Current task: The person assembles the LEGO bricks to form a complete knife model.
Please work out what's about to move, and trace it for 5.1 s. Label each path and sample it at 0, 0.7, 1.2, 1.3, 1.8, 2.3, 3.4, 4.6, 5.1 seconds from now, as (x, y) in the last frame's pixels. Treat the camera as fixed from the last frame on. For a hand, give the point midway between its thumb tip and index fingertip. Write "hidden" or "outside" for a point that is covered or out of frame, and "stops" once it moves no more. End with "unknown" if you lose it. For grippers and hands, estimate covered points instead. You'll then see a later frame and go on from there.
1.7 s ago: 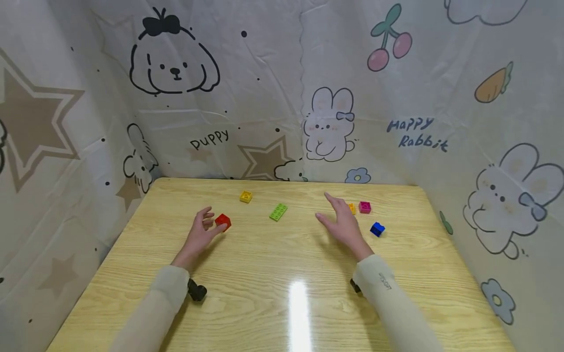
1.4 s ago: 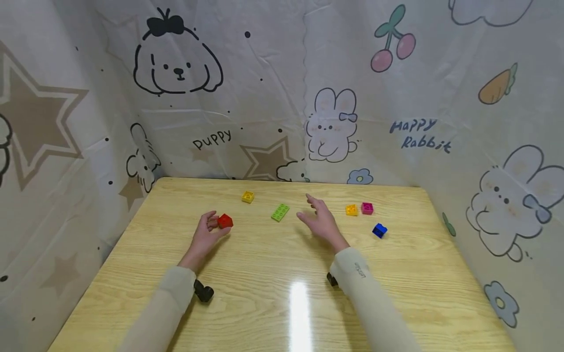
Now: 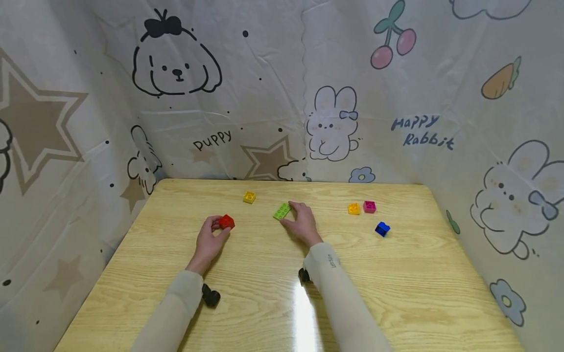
red square LEGO brick: (227, 223) (227, 224) (251, 244) (257, 252) (280, 277) (285, 282) stops
lime green LEGO plate: (282, 211) (282, 211) (283, 212) (283, 212) (283, 211) (283, 211) (283, 212) (287, 218) (289, 228)
left hand: (227, 221) (228, 223) (252, 243) (258, 249) (280, 274) (286, 279) (286, 280) (281, 277) (269, 257)

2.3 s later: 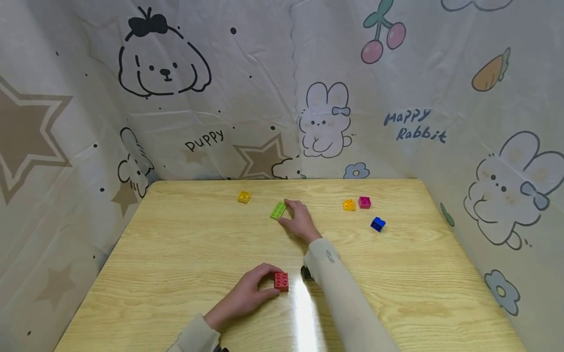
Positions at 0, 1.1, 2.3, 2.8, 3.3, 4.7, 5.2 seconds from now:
lime green LEGO plate: (279, 210) (278, 211) (282, 217) (284, 227) (284, 241) (280, 251) (280, 254)
left hand: (282, 279) (282, 279) (277, 276) (265, 257) (267, 248) (273, 250) (277, 254)
right hand: (282, 207) (281, 208) (285, 214) (286, 223) (286, 237) (286, 234) (283, 239)

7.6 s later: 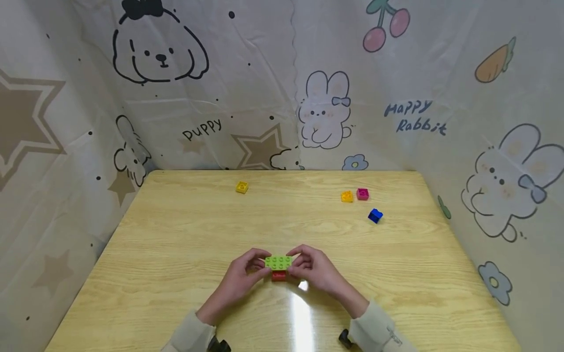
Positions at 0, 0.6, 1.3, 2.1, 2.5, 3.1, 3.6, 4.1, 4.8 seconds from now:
red square LEGO brick: (279, 276) (279, 276) (279, 276) (279, 276) (279, 276) (279, 278) (279, 276) (282, 257) (287, 242)
lime green LEGO plate: (279, 263) (279, 266) (280, 267) (279, 267) (280, 267) (279, 267) (279, 265) (283, 247) (288, 232)
left hand: (271, 261) (272, 264) (274, 265) (273, 264) (273, 265) (272, 266) (271, 266) (275, 247) (280, 232)
right hand: (286, 261) (287, 264) (288, 266) (287, 267) (287, 266) (286, 266) (286, 265) (290, 247) (295, 231)

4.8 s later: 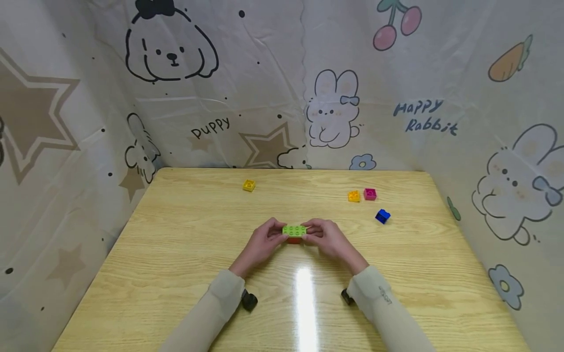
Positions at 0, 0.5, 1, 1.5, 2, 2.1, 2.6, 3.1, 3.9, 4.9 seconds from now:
yellow square LEGO brick: (248, 186) (248, 186) (248, 186) (248, 186) (248, 186) (248, 186) (248, 186) (250, 183) (250, 184) (265, 185)
left hand: (287, 231) (288, 229) (288, 229) (288, 228) (278, 212) (272, 205) (254, 180) (253, 178) (255, 181) (265, 183)

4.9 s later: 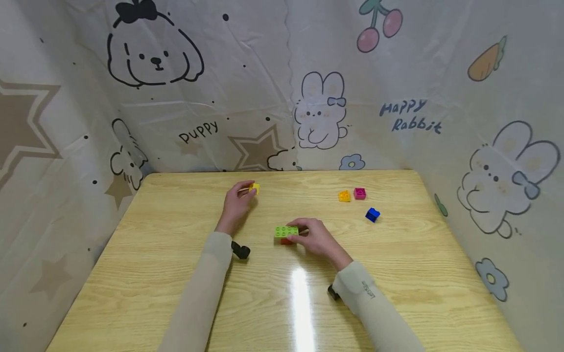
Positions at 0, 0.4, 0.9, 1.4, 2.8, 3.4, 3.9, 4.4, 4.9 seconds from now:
yellow square LEGO brick: (255, 188) (256, 192) (261, 211) (270, 220) (282, 228) stops
left hand: (255, 186) (257, 190) (263, 208) (271, 217) (281, 227) (284, 228) stops

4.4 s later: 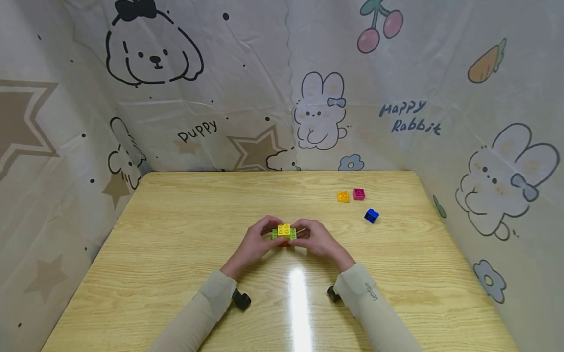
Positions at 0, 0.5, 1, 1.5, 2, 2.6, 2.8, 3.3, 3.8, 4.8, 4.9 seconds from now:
right hand: (288, 234) (288, 235) (288, 234) (289, 234) (288, 234) (288, 235) (288, 235) (288, 235) (288, 235) (337, 199) (354, 195)

